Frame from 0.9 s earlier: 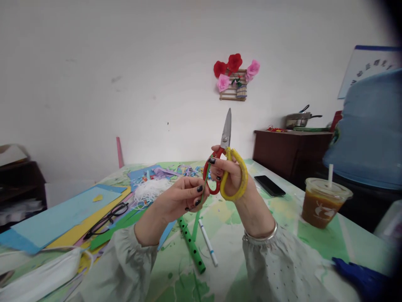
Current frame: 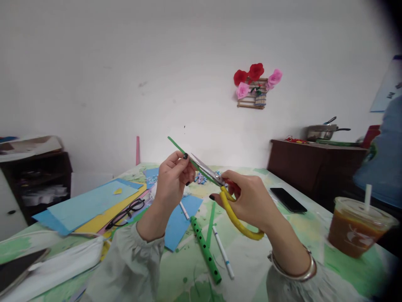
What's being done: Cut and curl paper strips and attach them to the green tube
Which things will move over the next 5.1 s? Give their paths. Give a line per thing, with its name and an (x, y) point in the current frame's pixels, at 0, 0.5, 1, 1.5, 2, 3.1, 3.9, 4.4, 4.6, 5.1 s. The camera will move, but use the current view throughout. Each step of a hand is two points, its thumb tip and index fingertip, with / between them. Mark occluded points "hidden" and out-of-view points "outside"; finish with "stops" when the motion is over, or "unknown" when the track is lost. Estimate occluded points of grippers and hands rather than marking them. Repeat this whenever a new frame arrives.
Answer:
scissors with red and yellow handles: (224, 187) (219, 186) (214, 189) (215, 191) (215, 191) (213, 190) (230, 177) (226, 178) (220, 183) (209, 189)
long thin green paper strip: (192, 162) (181, 156) (180, 161) (176, 158) (176, 158) (178, 160) (189, 164) (204, 171) (199, 165) (189, 164)
left hand: (193, 157)/(189, 161) (185, 155)/(180, 159) (182, 157)/(174, 162) (180, 153)/(173, 161) (179, 153)/(174, 161) (181, 153)/(175, 163) (189, 155)/(184, 165) (203, 161)/(202, 168) (199, 161)/(199, 166) (191, 157)/(190, 169)
right hand: (215, 196)/(220, 188) (213, 196)/(220, 188) (208, 199)/(215, 191) (209, 200)/(216, 194) (207, 200)/(215, 193) (204, 203)/(216, 195) (219, 186)/(226, 185) (214, 189)/(222, 187) (207, 196)/(220, 194) (198, 199)/(210, 192)

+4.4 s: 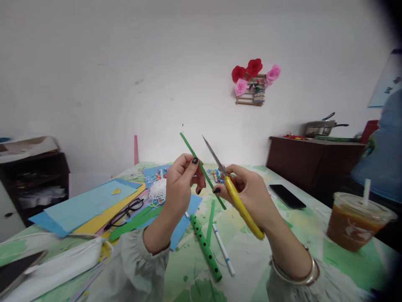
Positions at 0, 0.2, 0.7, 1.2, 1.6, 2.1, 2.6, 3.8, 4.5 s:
scissors with red and yellow handles: (225, 176) (219, 181) (208, 187) (207, 187) (207, 189) (207, 188) (207, 188) (209, 186) (225, 171)
long thin green paper strip: (202, 169) (197, 163) (187, 163) (186, 162) (185, 162) (185, 161) (184, 161) (189, 166) (199, 165)
left hand: (201, 159)/(201, 166) (197, 158)/(197, 164) (189, 155)/(188, 167) (187, 156)/(187, 167) (187, 156)/(186, 167) (185, 155)/(186, 165) (185, 157)/(185, 165) (186, 158)/(187, 169) (199, 161)/(196, 169)
right hand: (213, 187)/(221, 185) (206, 194)/(220, 192) (197, 198)/(209, 191) (196, 198)/(209, 191) (196, 199)/(208, 194) (197, 198)/(208, 193) (194, 200)/(208, 195) (195, 196)/(209, 195) (217, 188)/(214, 174)

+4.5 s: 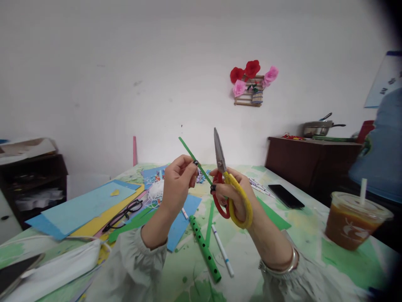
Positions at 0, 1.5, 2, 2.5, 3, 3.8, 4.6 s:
scissors with red and yellow handles: (224, 172) (211, 182) stops
long thin green paper strip: (199, 166) (197, 164) (198, 166) (199, 166) (199, 166) (204, 170) (207, 172)
left hand: (198, 162)/(195, 170) (194, 157)/(193, 162) (196, 159)/(195, 163) (197, 160)/(197, 163) (199, 159)/(197, 164) (202, 161)/(201, 165) (205, 165)/(206, 169)
right hand: (216, 189)/(213, 175) (202, 192)/(212, 181) (200, 191)/(211, 184) (200, 190)/(212, 186) (198, 190)/(211, 185) (201, 189)/(211, 183) (203, 189)/(212, 183)

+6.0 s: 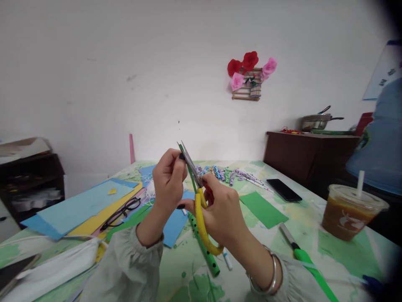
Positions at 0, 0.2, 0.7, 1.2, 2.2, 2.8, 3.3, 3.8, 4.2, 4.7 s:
scissors with red and yellow handles: (200, 186) (208, 179) (230, 163) (221, 167) (220, 166) (202, 186) stops
long thin green paper strip: (194, 183) (200, 173) (210, 174) (209, 178) (188, 144) (160, 137) (156, 135) (158, 136) stops
left hand: (183, 155)/(183, 167) (183, 154)/(187, 159) (205, 179)/(207, 179) (203, 184)/(212, 177) (202, 165)/(202, 168) (176, 151)/(175, 153) stops
right hand: (185, 199)/(199, 191) (194, 191)/(204, 186) (215, 170)/(220, 167) (212, 181)/(213, 169) (209, 178)/(211, 169) (192, 200)/(200, 196) (191, 198)/(199, 195) (191, 200)/(200, 197) stops

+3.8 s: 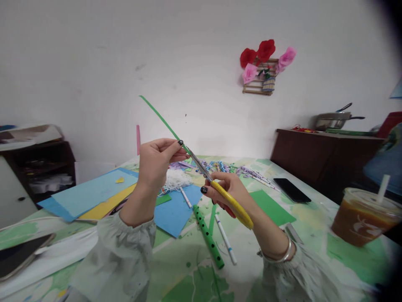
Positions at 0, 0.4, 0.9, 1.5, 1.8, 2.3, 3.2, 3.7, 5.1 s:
long thin green paper strip: (168, 126) (168, 125) (168, 127) (169, 129) (169, 128) (182, 134) (184, 131) (178, 130) (184, 135)
left hand: (183, 142)/(183, 144) (183, 142)/(183, 144) (183, 142)/(183, 144) (183, 142)/(182, 144) (183, 142)/(185, 145) (193, 149)/(195, 150) (194, 146)/(195, 149) (188, 145)/(189, 148) (192, 148)/(193, 153)
right hand: (200, 193)/(208, 191) (200, 194)/(209, 191) (199, 194)/(209, 193) (199, 193)/(208, 192) (199, 191)/(208, 191) (200, 188)/(209, 187) (200, 186)/(206, 183) (198, 190)/(206, 188) (198, 188)/(210, 191)

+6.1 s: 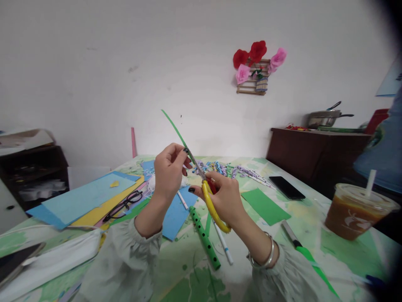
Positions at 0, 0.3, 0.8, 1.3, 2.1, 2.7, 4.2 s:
long thin green paper strip: (182, 141) (183, 140) (186, 141) (188, 143) (189, 143) (195, 145) (182, 147)
left hand: (188, 151)/(190, 156) (189, 152)/(191, 156) (191, 152)/(192, 157) (192, 154)/(193, 159) (194, 157)/(194, 161) (199, 159)/(199, 163) (184, 149)/(180, 156)

